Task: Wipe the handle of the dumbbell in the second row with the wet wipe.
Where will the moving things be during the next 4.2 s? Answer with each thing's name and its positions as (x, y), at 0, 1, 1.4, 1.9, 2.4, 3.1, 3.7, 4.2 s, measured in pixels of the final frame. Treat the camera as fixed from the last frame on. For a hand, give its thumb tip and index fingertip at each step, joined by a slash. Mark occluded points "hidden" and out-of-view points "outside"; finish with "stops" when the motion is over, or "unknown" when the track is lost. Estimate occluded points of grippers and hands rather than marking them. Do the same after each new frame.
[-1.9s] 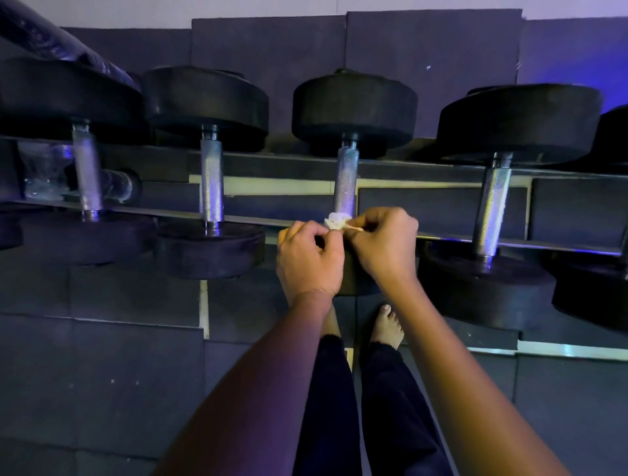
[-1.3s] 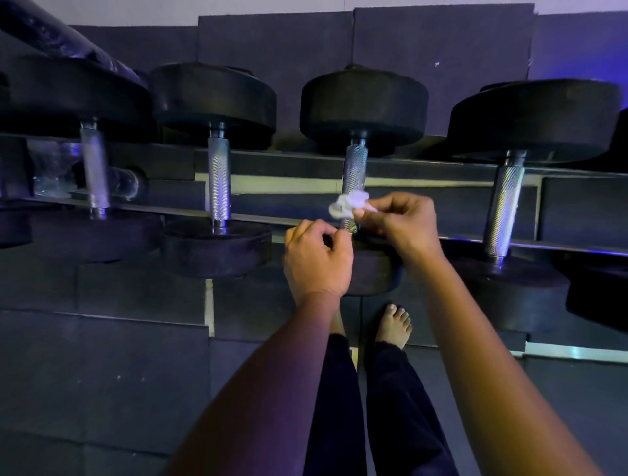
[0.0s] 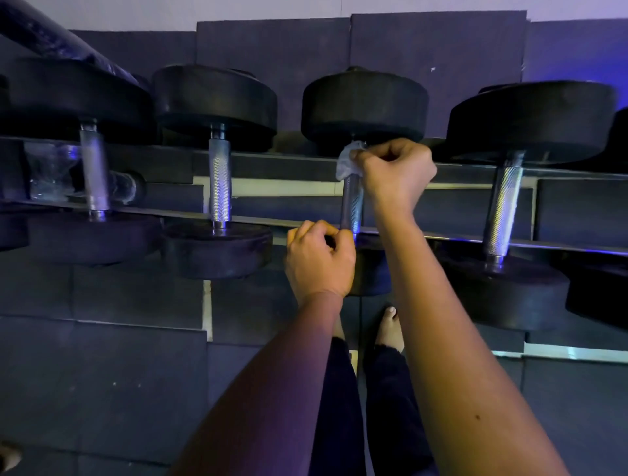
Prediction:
white wet wipe: (349, 160) (348, 218) (358, 218) (355, 175) (363, 162) (349, 179) (351, 221) (450, 232)
left hand: (340, 232)/(340, 242) (339, 228)/(341, 236) (339, 228)/(343, 236) (341, 230)/(342, 241) (339, 230)/(343, 240) (335, 229)/(340, 243) (341, 229)/(344, 238) (422, 247)/(435, 246)
right hand: (359, 150)/(363, 154) (358, 223)/(366, 226) (364, 224)/(370, 222) (356, 171)/(365, 174) (369, 155)/(377, 161) (359, 173)/(361, 180) (358, 228)/(363, 234) (462, 233)/(467, 232)

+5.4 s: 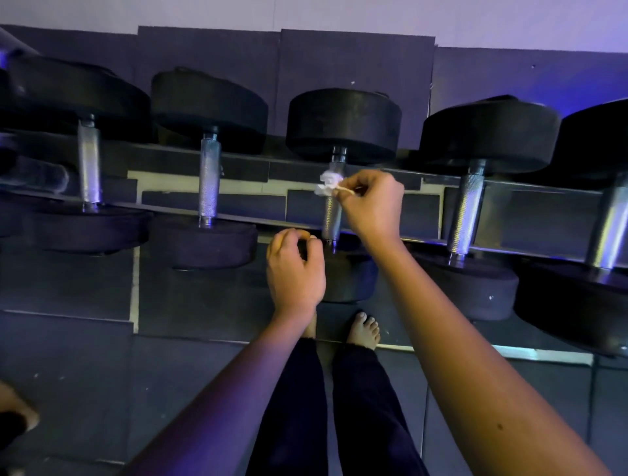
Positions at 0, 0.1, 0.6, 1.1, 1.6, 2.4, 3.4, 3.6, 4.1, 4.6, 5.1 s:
white wet wipe: (330, 183) (329, 200) (333, 169) (333, 182) (327, 229) (334, 177) (323, 232) (326, 200) (327, 233) (335, 188) (334, 188)
right hand: (341, 190)/(338, 188) (340, 210)/(338, 210) (348, 167)/(347, 162) (346, 184)/(346, 179) (339, 234)/(340, 229) (345, 177)/(348, 175) (333, 235)/(336, 238) (333, 200)/(337, 198) (333, 238)/(340, 236) (339, 191)/(346, 192) (342, 183)/(346, 184)

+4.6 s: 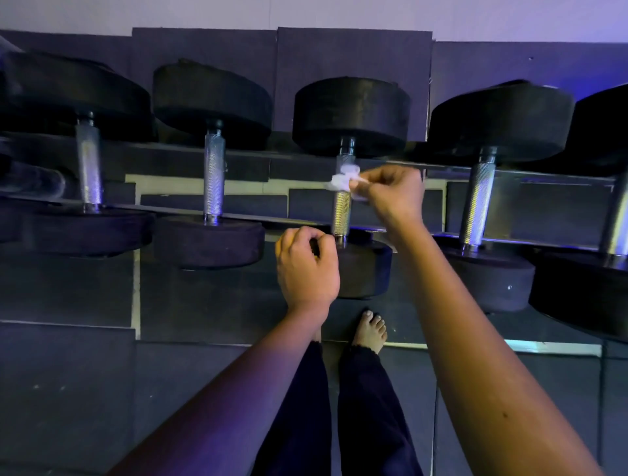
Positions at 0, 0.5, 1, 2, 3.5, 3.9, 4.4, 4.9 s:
white wet wipe: (344, 181) (343, 181) (342, 165) (342, 230) (342, 230) (350, 229) (501, 237) (489, 225)
left hand: (321, 237)/(327, 238) (321, 236)/(327, 237) (321, 237)/(328, 242) (322, 235)/(329, 234) (322, 235)/(329, 238) (323, 232)/(329, 235) (473, 240)/(474, 241) (477, 224)/(450, 233)
right hand: (348, 184)/(355, 184) (351, 176)/(356, 176) (351, 152)/(353, 162) (348, 230)/(359, 229) (352, 232)/(351, 229) (360, 228)/(359, 226) (517, 238)/(513, 232) (499, 228)/(493, 223)

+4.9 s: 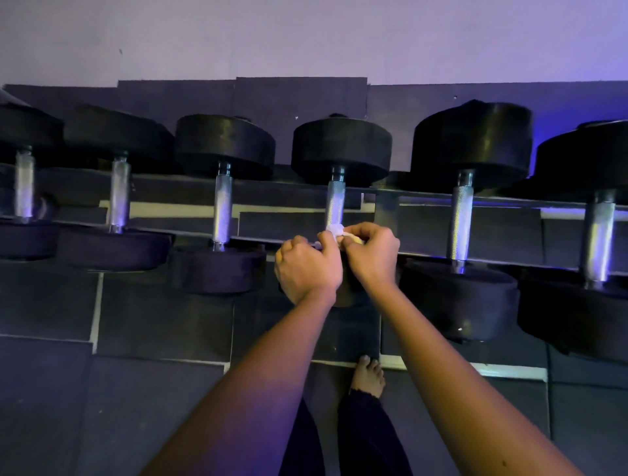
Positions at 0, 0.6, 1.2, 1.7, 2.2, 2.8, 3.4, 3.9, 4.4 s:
white wet wipe: (339, 234) (336, 241) (329, 230) (329, 190) (342, 185) (337, 197) (332, 204) (325, 240) (326, 232)
right hand: (347, 236)/(343, 231) (337, 244)/(340, 246) (337, 233)/(340, 236) (339, 184)/(343, 188) (344, 186)/(350, 191) (341, 196)/(347, 199) (339, 199)/(342, 200) (328, 242)/(337, 247) (326, 231)/(342, 234)

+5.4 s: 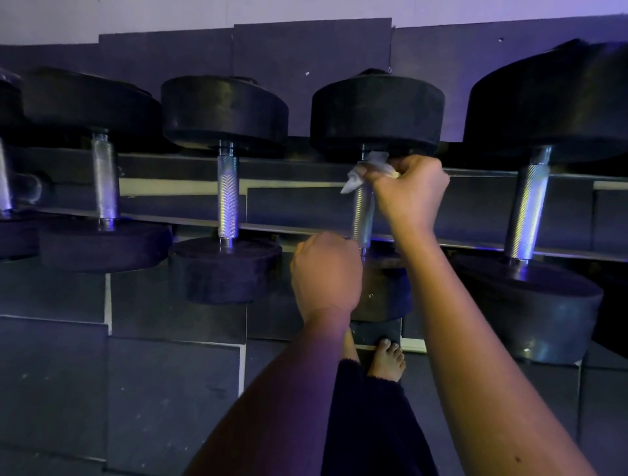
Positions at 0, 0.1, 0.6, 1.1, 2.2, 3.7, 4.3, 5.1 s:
white wet wipe: (365, 172) (365, 172) (358, 234) (374, 200) (375, 233) (549, 246) (558, 243) (544, 244)
left hand: (344, 242)/(349, 249) (344, 241)/(350, 249) (345, 240)/(350, 244) (344, 240)/(349, 245) (346, 232)/(346, 240) (558, 256)/(529, 264) (541, 253)/(535, 281) (556, 250)/(524, 253)
right hand: (362, 158)/(373, 174) (365, 158)/(377, 174) (360, 239)/(377, 243) (373, 203)/(386, 208) (388, 242)/(395, 248) (566, 255)/(560, 261) (569, 253)/(561, 251) (549, 249)/(553, 251)

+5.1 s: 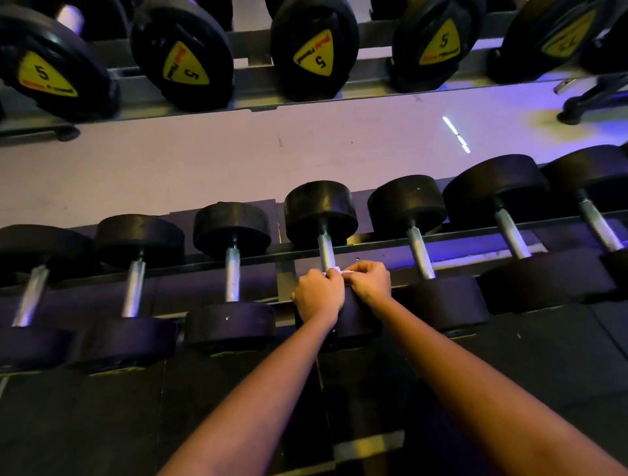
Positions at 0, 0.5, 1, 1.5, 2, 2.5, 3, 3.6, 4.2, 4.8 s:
white wet wipe: (337, 272) (336, 272) (332, 279) (335, 277) (329, 269) (321, 247) (324, 264) (334, 280) (336, 280) (332, 268)
left hand: (330, 266)/(328, 279) (318, 272)/(323, 274) (324, 273)/(333, 286) (324, 275)/(331, 284) (322, 267)/(326, 283) stops
right hand: (340, 274)/(343, 275) (344, 274)/(344, 275) (331, 283)/(337, 281) (332, 277)/(342, 279) (336, 270)/(337, 271) (334, 243)/(330, 245) (330, 262)/(333, 264) (333, 279)/(338, 278) (331, 284)/(341, 282) (330, 277)/(341, 273)

